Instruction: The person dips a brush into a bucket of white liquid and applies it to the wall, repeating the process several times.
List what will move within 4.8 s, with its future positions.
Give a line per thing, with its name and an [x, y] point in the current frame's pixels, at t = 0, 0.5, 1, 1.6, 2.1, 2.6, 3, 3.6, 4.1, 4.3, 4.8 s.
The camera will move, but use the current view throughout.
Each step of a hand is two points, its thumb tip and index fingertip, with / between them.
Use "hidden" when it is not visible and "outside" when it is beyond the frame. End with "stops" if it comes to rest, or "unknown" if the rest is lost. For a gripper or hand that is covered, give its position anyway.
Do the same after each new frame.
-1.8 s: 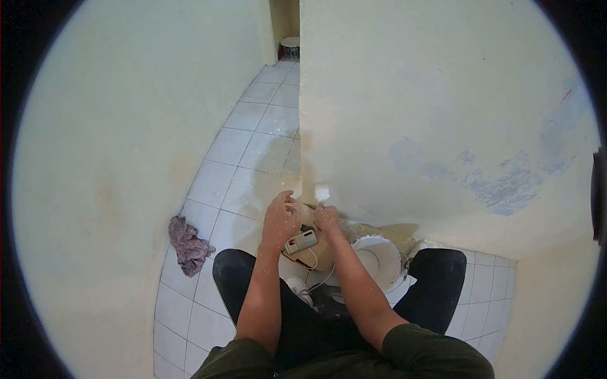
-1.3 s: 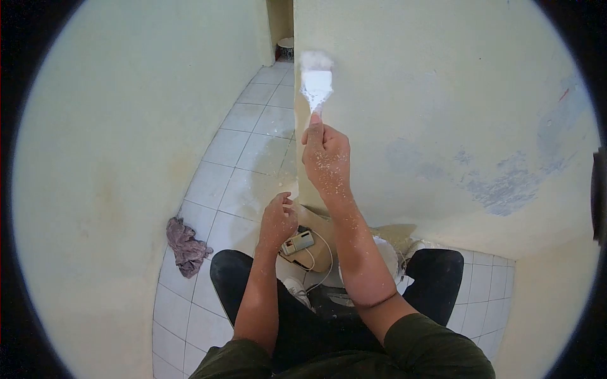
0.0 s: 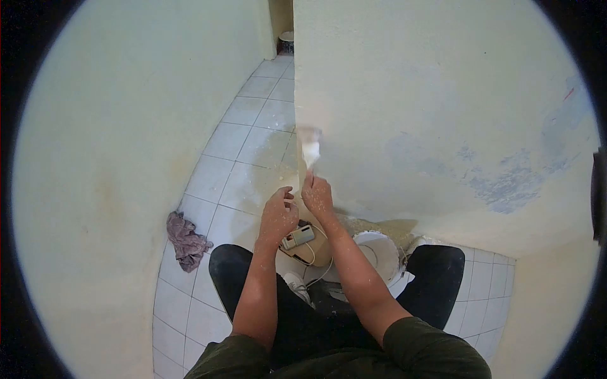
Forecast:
paintbrush coated in white paint: [311, 153] [312, 150] [314, 133] [313, 167] [324, 121] [322, 191] [317, 123] [314, 185] [317, 102] [310, 142] [311, 177]
left hand: [292, 206]/[289, 189] [292, 206]/[290, 189] [293, 206]/[290, 189] [293, 206]/[291, 190] [293, 206]/[291, 190] [292, 207]/[292, 190] [296, 206]/[295, 190] [294, 207]/[293, 191] [294, 207]/[294, 190] [295, 206]/[294, 189] [284, 196]/[278, 179]
right hand: [307, 172]/[307, 185] [309, 163]/[309, 177] [311, 156]/[310, 173] [312, 180]/[309, 195] [318, 148]/[309, 166] [316, 198]/[317, 206] [318, 150]/[310, 174] [313, 191]/[312, 200] [310, 136]/[301, 157] [306, 164]/[303, 178] [301, 191]/[305, 194]

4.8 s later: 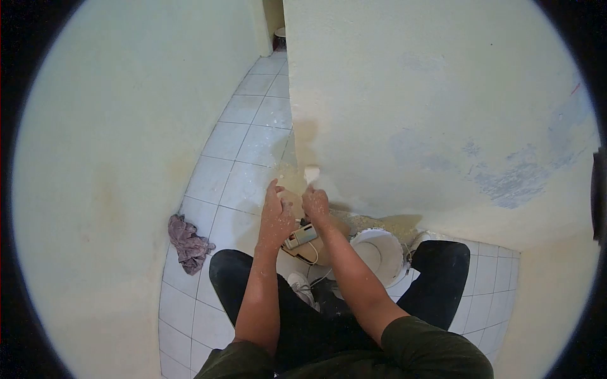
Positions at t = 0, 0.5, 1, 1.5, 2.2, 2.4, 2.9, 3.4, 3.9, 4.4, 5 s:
paintbrush coated in white paint: [311, 176] [304, 83] [303, 171] [305, 140] [313, 171] [316, 190] [310, 161] [346, 78] [394, 244] [382, 252] [373, 256]
left hand: [283, 198]/[276, 181] [284, 194]/[276, 181] [284, 194]/[277, 180] [287, 194]/[277, 180] [285, 193]/[277, 180] [285, 193]/[276, 180] [286, 193]/[278, 179] [289, 195]/[280, 182] [316, 202]/[308, 188] [360, 224]/[359, 217] [370, 239]/[368, 233]
right hand: [302, 191]/[306, 194] [302, 116]/[296, 145] [303, 191]/[305, 197] [305, 152]/[298, 174] [311, 189]/[310, 198] [315, 203]/[313, 212] [307, 175]/[304, 188] [352, 124]/[344, 154] [404, 244]/[415, 252] [388, 261]/[387, 264] [372, 260]/[374, 261]

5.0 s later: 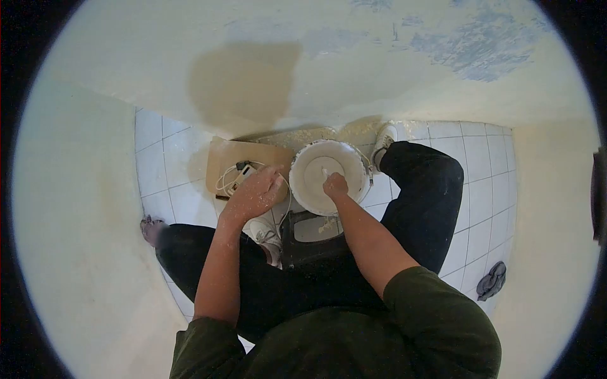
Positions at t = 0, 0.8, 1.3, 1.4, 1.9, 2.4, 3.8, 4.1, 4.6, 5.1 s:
paintbrush coated in white paint: [326, 174] [328, 176] [320, 194] [318, 189] [333, 194] [344, 199] [352, 198] stops
left hand: [279, 178]/[280, 168] [288, 183]/[288, 174] [288, 183]/[286, 171] [290, 183]/[288, 172] [302, 191]/[301, 180] [307, 198]/[309, 180] [319, 204]/[321, 182] stops
right hand: [326, 180]/[330, 180] [324, 187]/[326, 186] [322, 194]/[325, 193] [323, 189]/[326, 192] [337, 204]/[341, 203] [352, 208]/[355, 210] [359, 208]/[362, 208] [357, 204]/[362, 210] [353, 201]/[360, 207] [354, 200]/[356, 206]

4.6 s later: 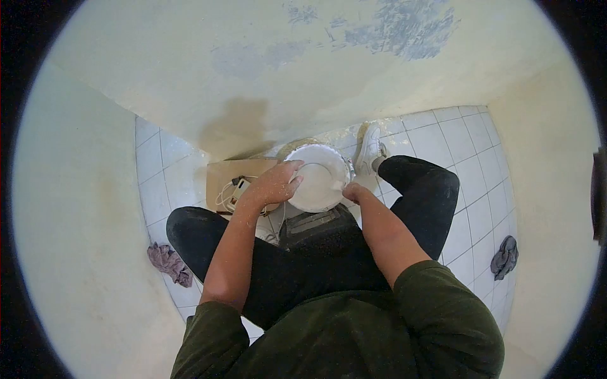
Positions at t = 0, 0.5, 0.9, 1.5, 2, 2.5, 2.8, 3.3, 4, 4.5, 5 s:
paintbrush coated in white paint: [339, 187] [336, 187] [330, 198] [272, 159] [260, 79] [276, 94] [278, 119] [260, 63] [277, 94] [284, 121] [287, 134]
left hand: [300, 179]/[300, 162] [302, 179]/[302, 162] [302, 180]/[302, 163] [269, 198]/[267, 184] [260, 191]/[257, 178] [264, 187]/[260, 177] [267, 186]/[263, 175] [263, 190]/[260, 179] [267, 185]/[263, 175] [270, 186]/[265, 183] [267, 189]/[263, 183]
right hand: [340, 193]/[348, 197] [340, 191]/[343, 197] [340, 201]/[337, 205] [289, 177]/[288, 179] [265, 102]/[261, 107] [276, 112]/[274, 118] [279, 132]/[278, 139] [262, 88]/[255, 110] [276, 111]/[274, 120] [285, 134]/[284, 141] [290, 144]/[294, 154]

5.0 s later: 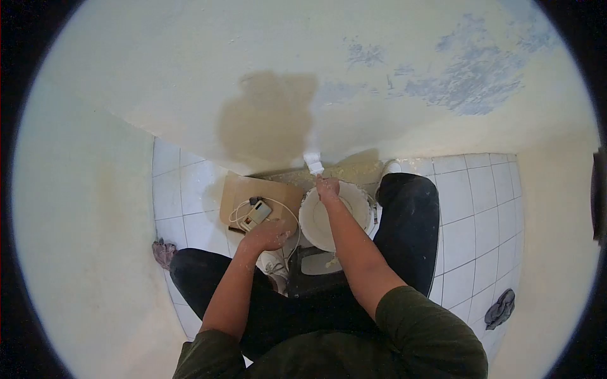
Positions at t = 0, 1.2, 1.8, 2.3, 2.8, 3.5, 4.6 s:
paintbrush coated in white paint: [315, 165] [308, 114] [321, 144] [310, 32] [309, 135] [315, 132] [310, 167]
left hand: [286, 233]/[283, 224] [289, 237]/[287, 226] [292, 232]/[292, 215] [288, 237]/[289, 218] [289, 235]/[289, 217] [291, 232]/[292, 213] [290, 235]/[288, 219]
right hand: [317, 176]/[319, 187] [311, 139]/[311, 139] [325, 153]/[325, 166] [319, 86]/[306, 103] [314, 154]/[313, 158] [320, 146]/[321, 155] [314, 177]/[317, 184]

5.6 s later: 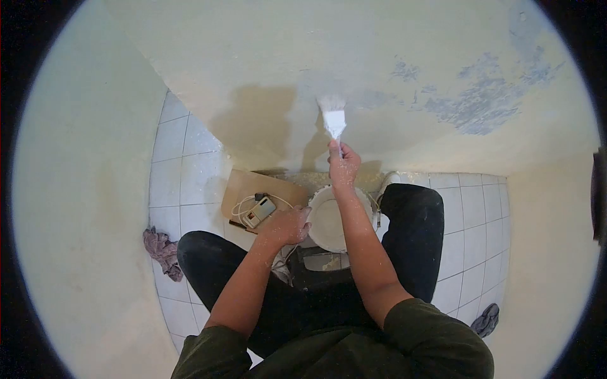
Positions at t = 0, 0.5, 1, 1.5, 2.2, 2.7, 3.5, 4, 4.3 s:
paintbrush coated in white paint: [335, 122] [320, 163] [326, 168] [336, 146] [359, 100] [343, 156] [336, 176] [345, 161] [355, 150]
right hand: [332, 141]/[328, 147] [320, 174]/[320, 181] [325, 180]/[330, 183] [343, 156]/[343, 165] [360, 123]/[353, 133] [345, 169]/[342, 175] [332, 186]/[336, 186] [349, 168]/[349, 180] [360, 161]/[356, 174]

